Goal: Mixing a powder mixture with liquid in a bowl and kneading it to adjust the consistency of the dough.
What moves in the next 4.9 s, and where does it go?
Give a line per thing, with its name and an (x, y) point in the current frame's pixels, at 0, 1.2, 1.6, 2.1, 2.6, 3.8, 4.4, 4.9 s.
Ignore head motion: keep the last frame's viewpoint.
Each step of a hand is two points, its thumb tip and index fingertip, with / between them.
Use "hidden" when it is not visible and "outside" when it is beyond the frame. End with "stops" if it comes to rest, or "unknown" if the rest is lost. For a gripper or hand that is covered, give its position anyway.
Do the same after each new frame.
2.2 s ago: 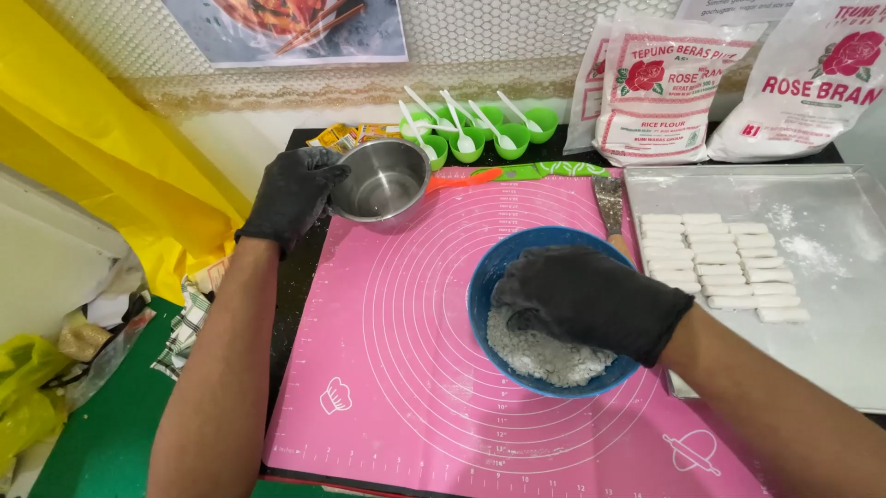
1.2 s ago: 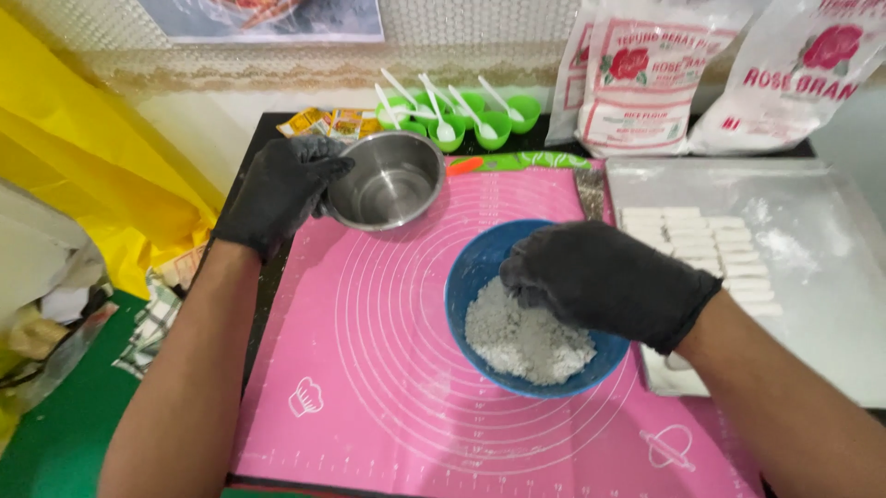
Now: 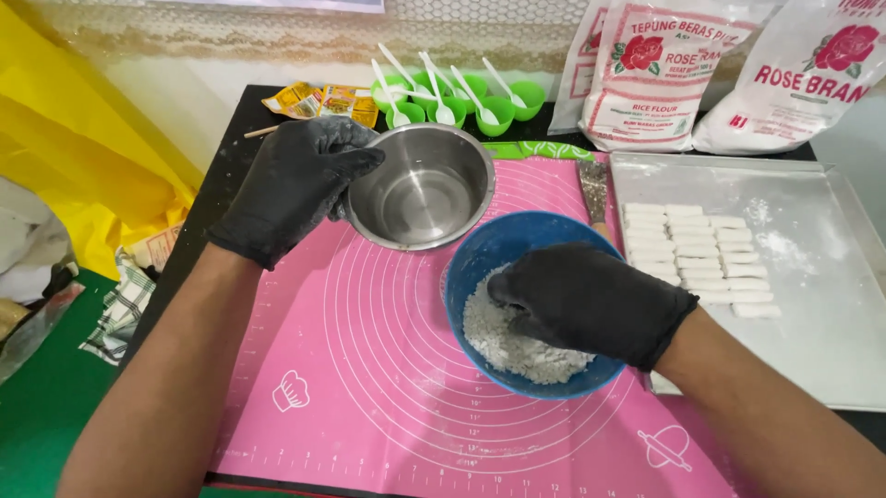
stainless steel bowl: (418, 187) (424, 195) (426, 198) (451, 203) (480, 213) (524, 211) (527, 218) (526, 221)
left hand: (377, 154)/(375, 161) (387, 159)/(382, 164) (391, 159)/(389, 164) (410, 164)/(400, 175) (436, 169)/(419, 172) (469, 186)/(449, 178) (487, 193)/(472, 167) (490, 196)/(482, 160)
right hand: (509, 331)/(503, 302) (511, 285)/(503, 265) (519, 291)/(511, 267) (547, 256)/(568, 240) (574, 169)/(584, 205) (576, 204)/(553, 170) (623, 231)/(600, 204) (615, 222)/(591, 200)

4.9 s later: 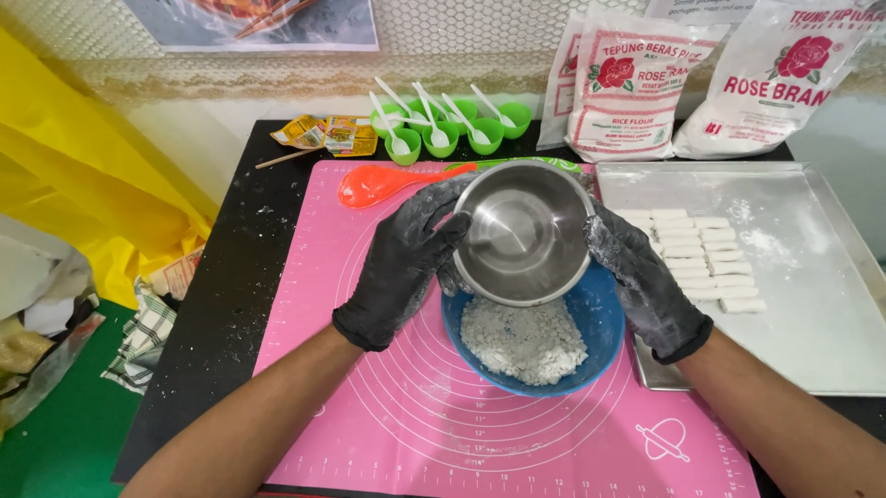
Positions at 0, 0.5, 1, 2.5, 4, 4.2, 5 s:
left hand: (485, 212)/(476, 180) (480, 217)/(470, 176) (473, 222)/(466, 184) (464, 226)/(479, 197) (463, 225)/(478, 200) (467, 228)/(465, 200) (473, 221)/(469, 193)
right hand: (608, 230)/(583, 209) (604, 231)/(577, 201) (603, 233)/(575, 203) (595, 235)/(570, 194) (595, 238)/(567, 201) (596, 240)/(569, 203) (607, 243)/(579, 207)

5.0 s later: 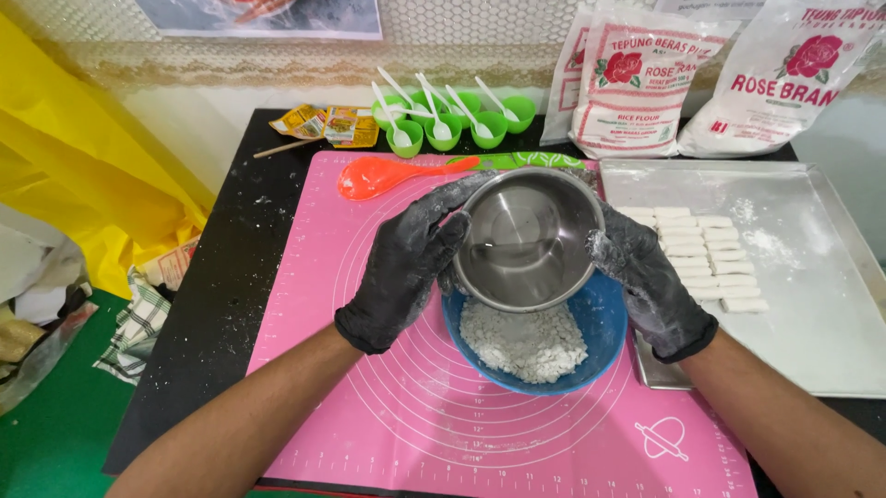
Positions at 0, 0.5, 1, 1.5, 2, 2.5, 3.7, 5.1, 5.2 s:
stainless steel bowl: (527, 239) (526, 238) (493, 199) (297, 115) (274, 149) (265, 157) stops
left hand: (476, 216)/(473, 187) (493, 216)/(480, 182) (447, 177)/(430, 143) (256, 111)/(263, 116) (238, 144)/(232, 143) (219, 145)/(223, 144) (498, 246)/(505, 228) (471, 272)/(497, 236) (471, 274)/(498, 237)
right hand: (610, 242)/(582, 205) (608, 241)/(583, 197) (610, 234)/(569, 194) (599, 241)/(548, 187) (591, 258)/(541, 191) (587, 259)/(538, 199) (567, 248)/(537, 221) (482, 305)/(476, 291) (488, 332)/(465, 306)

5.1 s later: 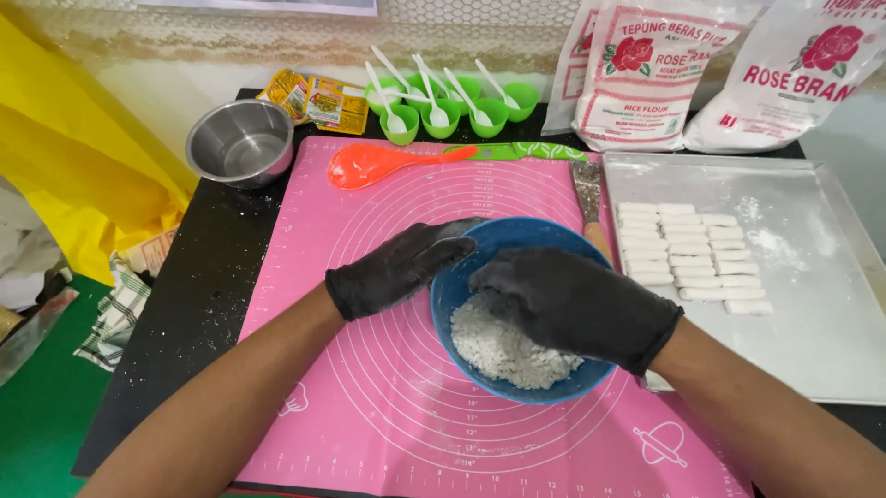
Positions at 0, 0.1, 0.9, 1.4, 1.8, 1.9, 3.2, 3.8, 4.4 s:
left hand: (468, 270)/(496, 232) (469, 272)/(498, 233) (457, 273)/(489, 234) (460, 268)/(488, 239) (461, 266)/(492, 240) (464, 266)/(496, 241) (476, 245)/(499, 223) (492, 247)/(499, 207) (494, 240)/(502, 213)
right hand: (480, 306)/(474, 290) (486, 334)/(461, 306) (524, 368)/(482, 336) (511, 370)/(470, 342) (498, 363)/(477, 345) (496, 366)/(481, 347) (591, 220)/(510, 261) (505, 294)/(522, 287) (484, 343)/(475, 337)

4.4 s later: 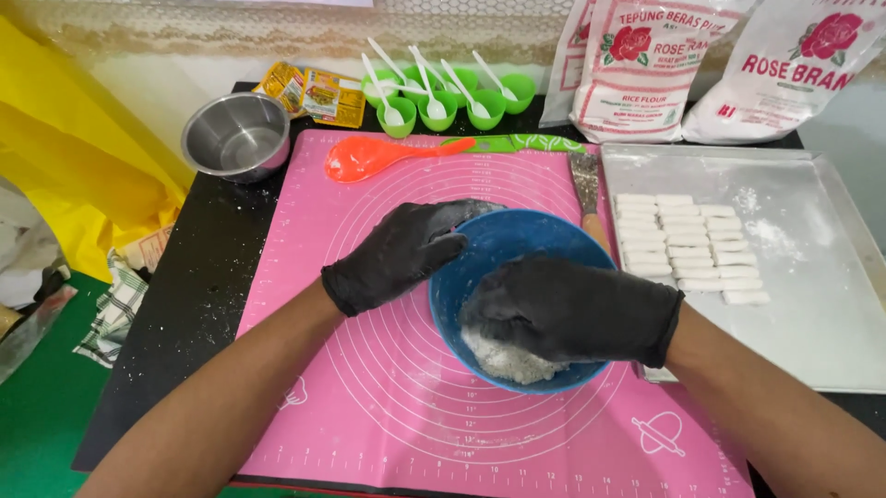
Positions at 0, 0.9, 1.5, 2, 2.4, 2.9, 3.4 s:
left hand: (488, 232)/(497, 206) (481, 239)/(498, 211) (470, 248)/(497, 212) stops
right hand: (479, 335)/(470, 330) (494, 343)/(472, 300) (510, 359)/(482, 339) (524, 351)/(497, 312) (503, 325)/(502, 311) (493, 309)/(504, 307) (490, 348)/(474, 309)

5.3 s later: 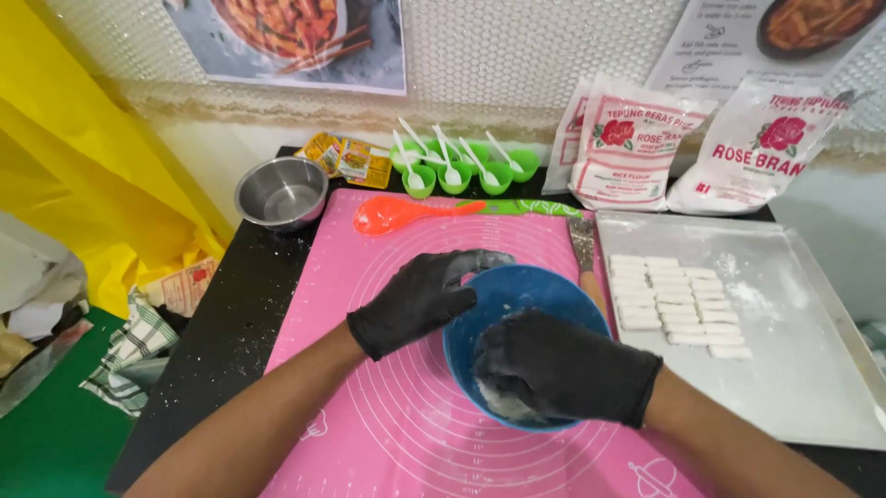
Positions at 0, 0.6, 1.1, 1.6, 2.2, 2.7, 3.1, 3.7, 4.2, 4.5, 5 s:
left hand: (481, 291)/(506, 261) (487, 291)/(501, 264) (494, 288)/(499, 259) (484, 290)/(495, 267) (479, 290)/(491, 278) (478, 286)/(489, 281) (477, 295)/(503, 266) stops
right hand: (492, 386)/(482, 381) (525, 355)/(509, 331) (509, 349)/(507, 331) (513, 329)/(499, 325) (535, 396)/(528, 358) (524, 408)/(502, 377) (510, 403)/(496, 375) (495, 378)/(462, 349) (541, 400)/(517, 397) (512, 377)/(484, 365) (493, 399)/(495, 361)

